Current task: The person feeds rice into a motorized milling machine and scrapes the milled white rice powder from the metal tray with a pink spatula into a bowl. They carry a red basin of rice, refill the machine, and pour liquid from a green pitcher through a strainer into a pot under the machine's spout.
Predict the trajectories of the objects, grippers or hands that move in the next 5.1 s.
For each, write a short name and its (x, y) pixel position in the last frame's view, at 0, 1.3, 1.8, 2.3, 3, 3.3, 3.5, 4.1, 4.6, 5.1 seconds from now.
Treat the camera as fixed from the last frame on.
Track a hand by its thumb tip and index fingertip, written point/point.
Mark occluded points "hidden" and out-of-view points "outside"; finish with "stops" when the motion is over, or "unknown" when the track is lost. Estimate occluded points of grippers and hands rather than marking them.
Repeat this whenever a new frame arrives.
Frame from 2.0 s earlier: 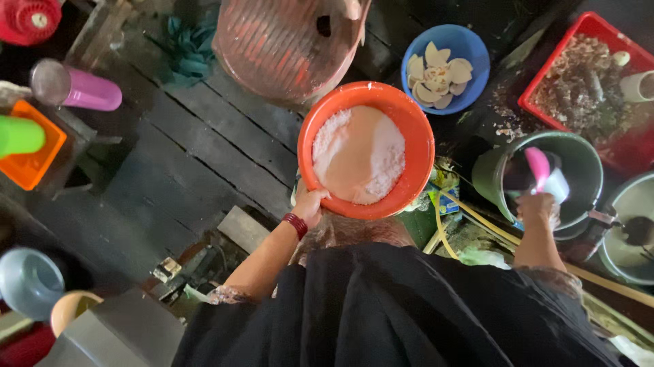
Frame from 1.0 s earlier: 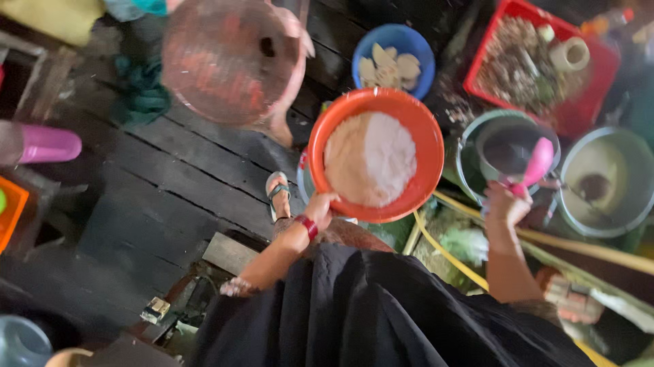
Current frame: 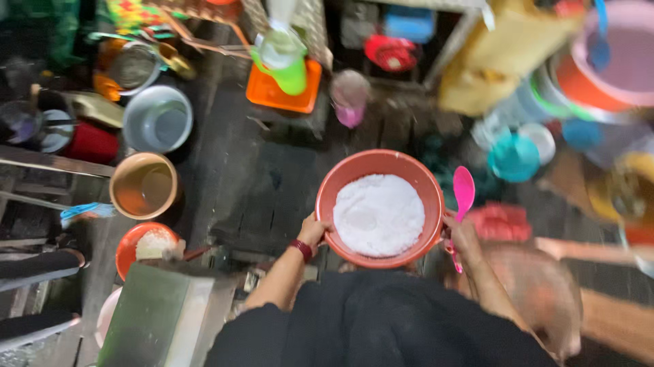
red plastic basin: (380, 209) outside outside outside outside outside outside outside outside outside
pink plastic spatula spoon: (462, 206) outside outside outside outside outside outside outside outside outside
left hand: (332, 226)/(331, 210) outside outside outside outside outside outside outside outside outside
right hand: (442, 217)/(435, 211) outside outside outside outside outside outside outside outside outside

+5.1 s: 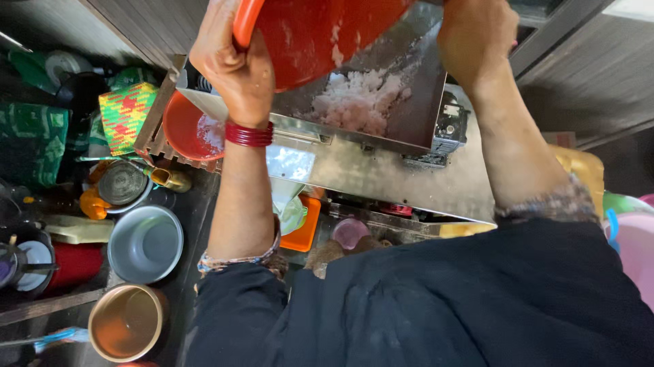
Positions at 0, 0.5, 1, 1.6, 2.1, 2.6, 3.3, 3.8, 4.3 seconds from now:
red plastic basin: (322, 31) (252, 37) (296, 49) (595, 330) outside outside hidden hidden hidden
pink plastic spatula spoon: (390, 68) (406, 65) (380, 93) outside outside (511, 311) (358, 108) (342, 111) (386, 73)
left hand: (247, 24)/outside (205, 65)/(180, 39) (229, 71)/(209, 55) (492, 305)/(506, 254) (442, 198)/(468, 188) (251, 102)/(244, 57) (278, 51)/(245, 19) (284, 55)/(251, 22) (297, 64)/(264, 27)
right hand: (441, 21)/(433, 18) (439, 81)/(430, 80) (403, 124)/(403, 95) (512, 365)/(515, 357) outside (496, 313)/(484, 315) (373, 107)/(382, 108) (372, 104)/(385, 107) (432, 73)/(437, 78)

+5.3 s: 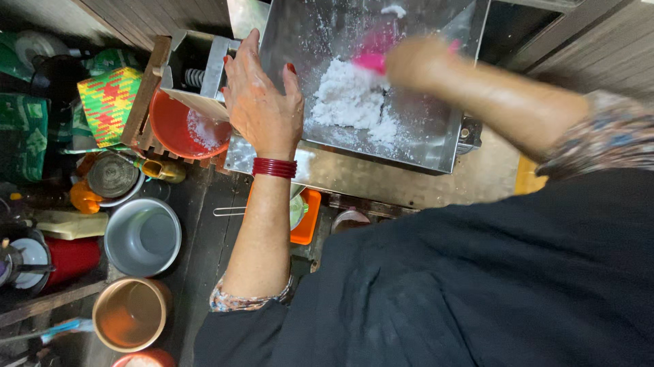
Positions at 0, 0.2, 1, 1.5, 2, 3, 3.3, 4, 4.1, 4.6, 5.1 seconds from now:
pink plastic spatula spoon: (376, 62) (387, 71) (366, 109) (316, 114) (364, 40) (352, 49) (352, 85) (353, 42) (347, 72) (360, 84) (370, 111)
right hand: (399, 73)/(409, 71) (419, 70)/(428, 67) (386, 119)/(398, 118) (347, 107)/(358, 107) (390, 45)/(391, 44) (375, 73)/(381, 72) (379, 84)/(381, 83) (370, 68)/(378, 69) (366, 89)/(370, 83) (379, 88)/(384, 87) (394, 121)/(406, 118)

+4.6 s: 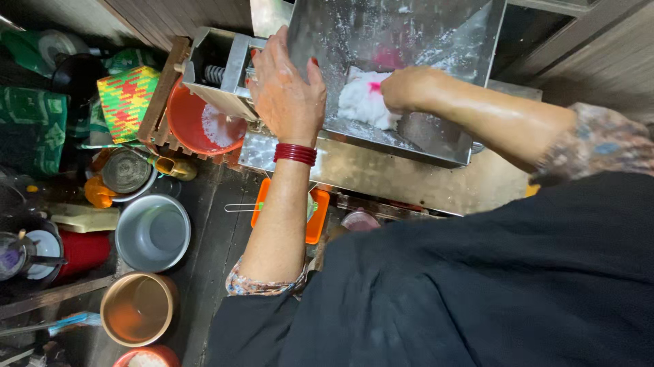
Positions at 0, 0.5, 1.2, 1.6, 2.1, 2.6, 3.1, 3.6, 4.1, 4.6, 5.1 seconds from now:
pink plastic spatula spoon: (377, 87) (386, 112) (373, 114) (399, 63) (392, 95) (386, 77) (414, 41) (371, 110) (409, 94) (393, 92) (389, 98)
left hand: (311, 64)/(279, 26) (318, 65)/(287, 26) (333, 61)/(319, 58) (334, 61)/(309, 42) (328, 67)/(304, 30) (308, 53)/(281, 22) (311, 68)/(296, 25) (313, 81)/(311, 29) (317, 87)/(306, 32) stops
right hand: (396, 90)/(400, 90) (411, 122)/(422, 120) (397, 115)/(395, 109) (419, 81)/(420, 75) (413, 96)/(414, 90) (417, 86)/(416, 81) (444, 85)/(446, 80) (401, 116)/(408, 115) (439, 108)/(445, 108) (416, 100)/(423, 103) (413, 102)/(418, 102)

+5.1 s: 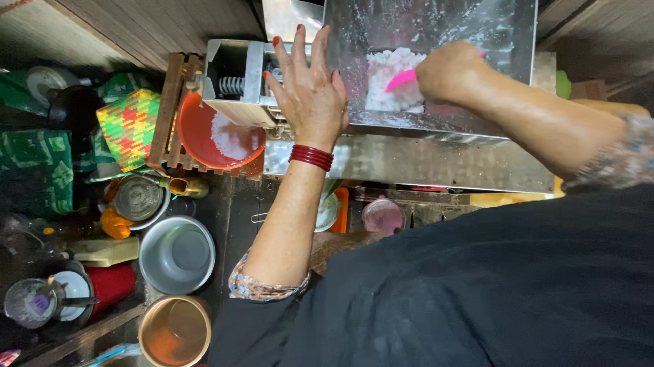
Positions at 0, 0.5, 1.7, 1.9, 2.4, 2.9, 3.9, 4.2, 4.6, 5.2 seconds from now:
pink plastic spatula spoon: (405, 77) (407, 53) (409, 94) (420, 65) (412, 67) (408, 86) (419, 66) (400, 86) (389, 75) (400, 80)
right hand: (431, 78)/(435, 77) (430, 79)/(439, 72) (429, 90)/(436, 89) (444, 73)/(448, 71) (438, 78)/(444, 77) (435, 80)/(436, 80) (453, 75)/(453, 68) (420, 87)/(427, 84) (420, 79)/(406, 74) (427, 80)/(429, 78)

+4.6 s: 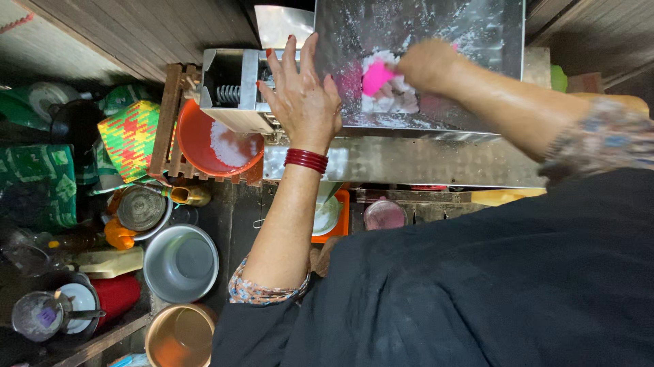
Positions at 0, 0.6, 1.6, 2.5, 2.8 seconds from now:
pink plastic spatula spoon: (381, 75) (392, 79) (415, 56) (397, 82) (399, 66)
right hand: (411, 78)/(398, 74) (419, 78)/(421, 76) (434, 69)/(441, 65) (427, 81)/(430, 81) (421, 78)/(425, 77)

